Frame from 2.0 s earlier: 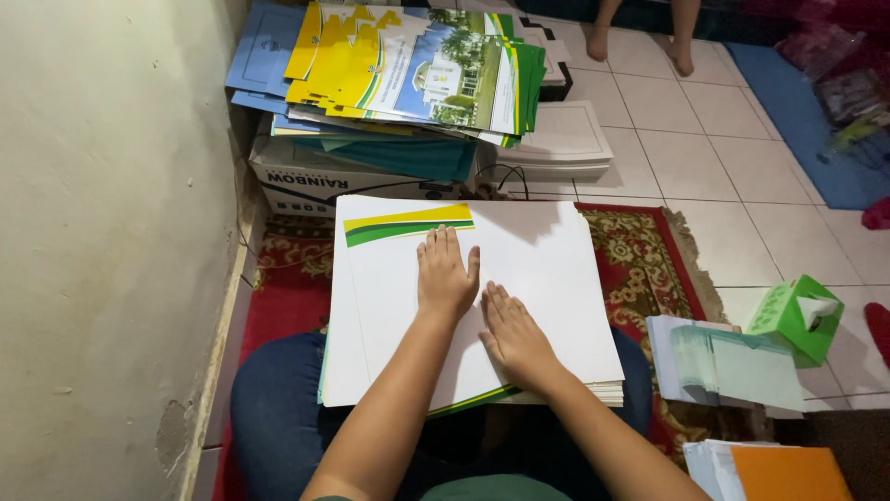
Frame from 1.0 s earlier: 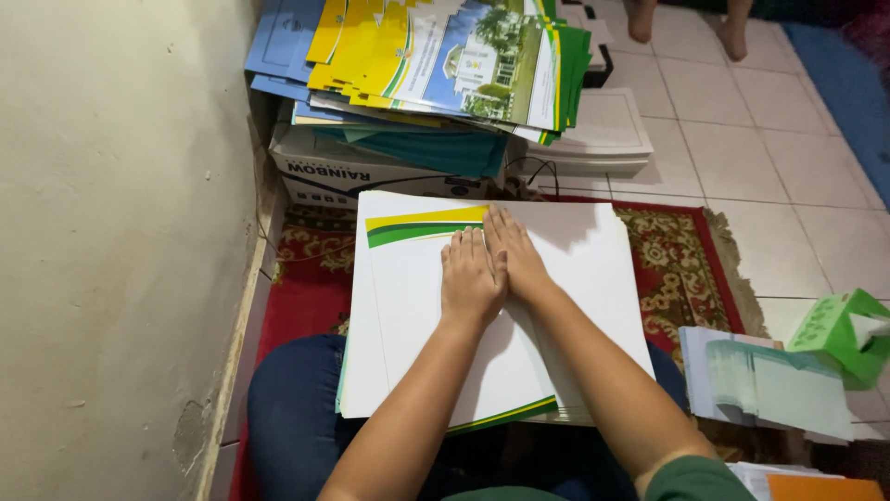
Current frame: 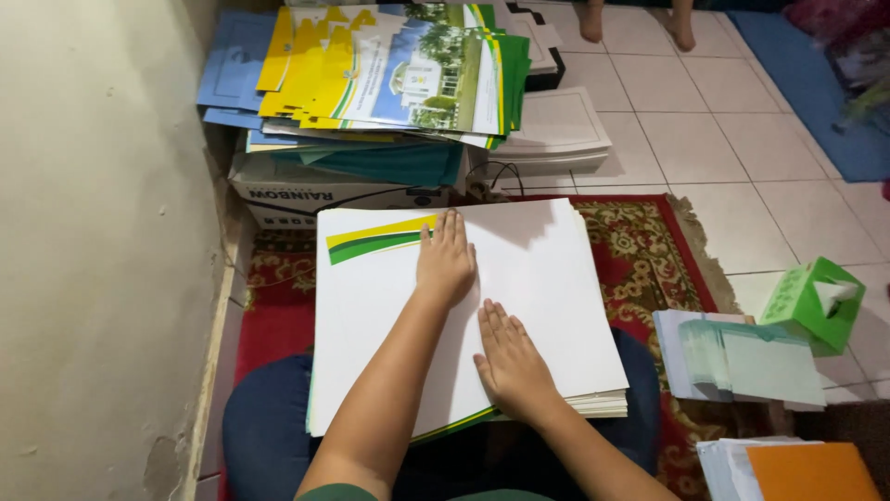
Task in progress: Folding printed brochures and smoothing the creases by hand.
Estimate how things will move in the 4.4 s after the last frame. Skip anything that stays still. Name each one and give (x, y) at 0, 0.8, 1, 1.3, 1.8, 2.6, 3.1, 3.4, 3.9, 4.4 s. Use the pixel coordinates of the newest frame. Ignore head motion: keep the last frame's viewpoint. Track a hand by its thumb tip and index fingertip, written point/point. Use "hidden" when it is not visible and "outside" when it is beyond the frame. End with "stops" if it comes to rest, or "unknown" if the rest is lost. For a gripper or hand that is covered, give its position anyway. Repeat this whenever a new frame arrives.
left hand: (470, 243)/(457, 215) (457, 250)/(430, 224) (456, 248)/(431, 223) (455, 247)/(433, 224) (476, 271)/(472, 241) (469, 267)/(452, 238) (476, 262)/(465, 263) (476, 269)/(444, 242) (474, 264)/(445, 239) (469, 262)/(445, 240)
right hand: (478, 354)/(485, 309) (461, 293)/(458, 247) (447, 251)/(447, 215) (454, 259)/(454, 223) (474, 334)/(483, 296) (475, 332)/(479, 293) (462, 259)/(455, 223) (447, 253)/(443, 218) (470, 307)/(466, 271) (454, 264)/(447, 226)

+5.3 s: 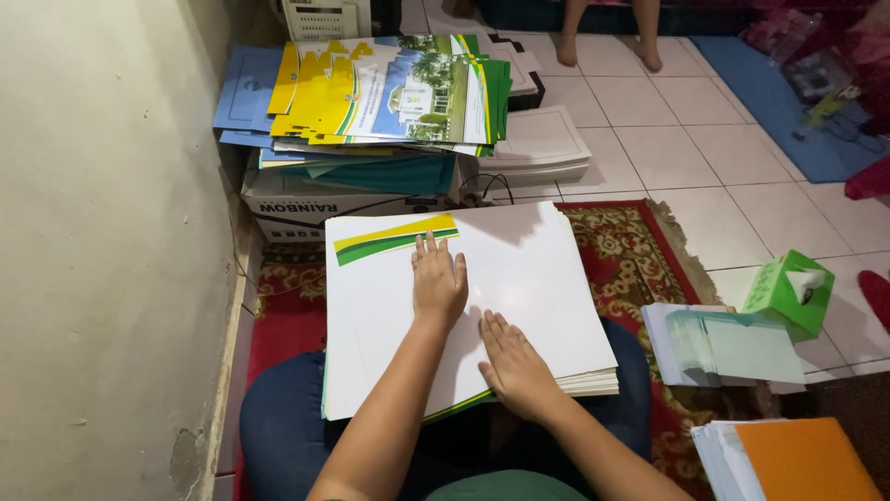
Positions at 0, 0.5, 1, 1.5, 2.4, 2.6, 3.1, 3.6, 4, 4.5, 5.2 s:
left hand: (460, 257)/(443, 242) (464, 259)/(442, 241) (459, 257)/(440, 241) (484, 275)/(475, 247) (468, 266)/(457, 240) (468, 267)/(460, 241) (466, 260)/(457, 239) (466, 256)/(446, 234) (473, 260)/(461, 232) (474, 243)/(462, 218) (463, 263)/(452, 236)
right hand: (483, 363)/(485, 320) (452, 282)/(447, 246) (450, 271)/(448, 239) (486, 323)/(491, 286) (482, 315)/(486, 279) (478, 313)/(479, 279) (458, 252)/(447, 220) (461, 260)/(456, 228) (488, 339)/(496, 300) (492, 345)/(498, 304) (492, 336)/(500, 296)

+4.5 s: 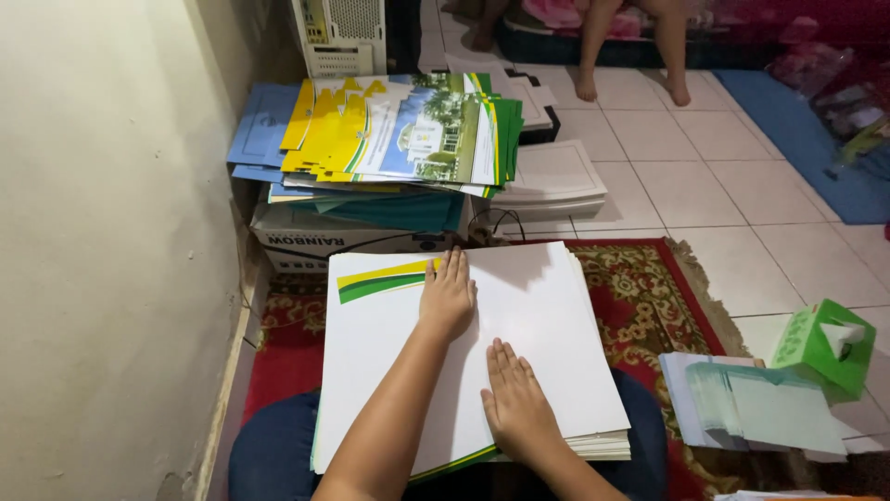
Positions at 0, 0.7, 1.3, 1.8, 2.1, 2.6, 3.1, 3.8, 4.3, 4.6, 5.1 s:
left hand: (473, 280)/(462, 253) (460, 302)/(450, 272) (461, 306)/(451, 278) (462, 303)/(450, 279) (461, 303)/(450, 279) (465, 274)/(454, 250) (472, 315)/(462, 285) (466, 318)/(456, 284) (482, 310)/(454, 286) stops
right hand: (486, 392)/(494, 348) (486, 383)/(496, 341) (461, 311)/(456, 277) (455, 290)/(448, 258) (467, 325)/(461, 288) (479, 369)/(482, 328) (479, 366)/(477, 327) (478, 361)/(476, 323) (456, 281)/(456, 251) (456, 304)/(458, 269) (483, 349)/(483, 315)

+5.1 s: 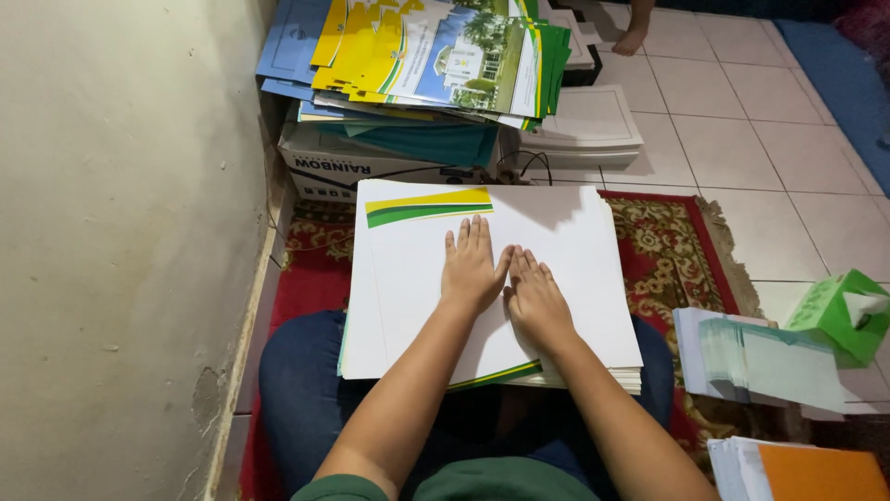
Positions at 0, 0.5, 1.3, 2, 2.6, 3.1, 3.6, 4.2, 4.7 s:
yellow and green printed brochure: (445, 288) (446, 287) (441, 289) (439, 282) (448, 284) (602, 14) (447, 54) (480, 73) (480, 73)
left hand: (514, 247)/(485, 224) (511, 245)/(484, 225) (498, 226)/(491, 198) (491, 257)/(479, 227) (493, 258)/(474, 225) (460, 249)/(426, 217) (466, 253)/(436, 225) (468, 259)/(443, 231) (521, 285)/(513, 252)
right hand: (508, 287)/(511, 255) (508, 284)/(509, 255) (505, 284)/(510, 252) (512, 283)/(515, 247) (516, 284)/(522, 281) (634, 77)/(642, 71) (466, 130)/(469, 123) (630, 341)/(653, 327) (605, 308)/(613, 307)

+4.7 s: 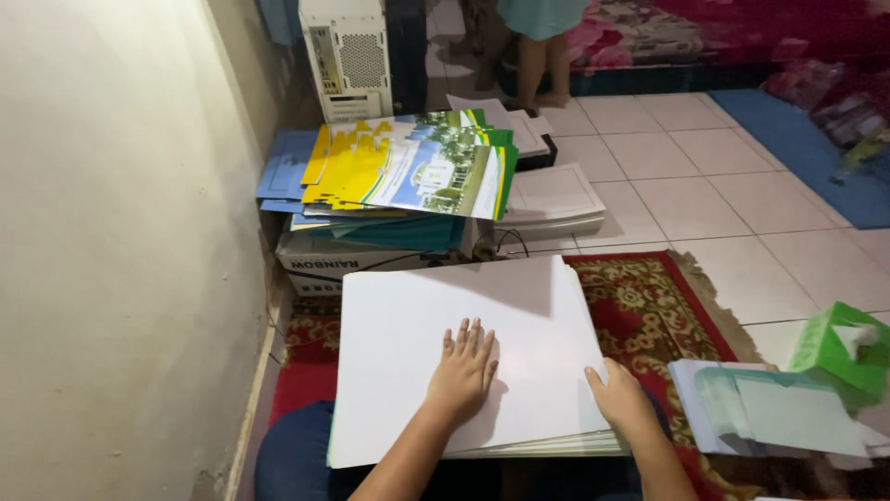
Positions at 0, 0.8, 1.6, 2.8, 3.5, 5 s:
yellow and green printed brochure: (470, 356) (438, 326) (430, 367) (418, 370) (417, 372) (417, 378)
left hand: (497, 360)/(489, 328) (396, 329)/(426, 322) (364, 367)/(373, 377) (468, 319)/(463, 291) (465, 325)/(460, 293) (465, 319)/(453, 295)
right hand: (591, 372)/(601, 370) (470, 431)/(466, 363) (525, 359)/(524, 348) (483, 383)/(485, 347) (477, 366)/(479, 332) (473, 352)/(470, 318)

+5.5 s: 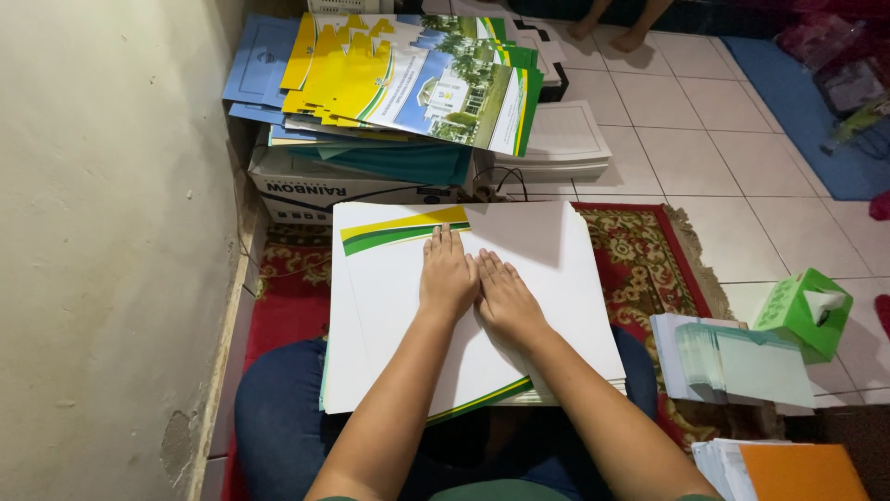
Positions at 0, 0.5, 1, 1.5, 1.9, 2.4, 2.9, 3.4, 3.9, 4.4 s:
right hand: (477, 294)/(476, 259) (478, 294)/(474, 257) (479, 292)/(474, 255) (469, 274)/(464, 231) (470, 274)/(465, 233) (462, 270)/(462, 226) (489, 340)/(495, 299) (494, 341)/(501, 300) (491, 329)/(498, 289) (456, 242)/(458, 212)

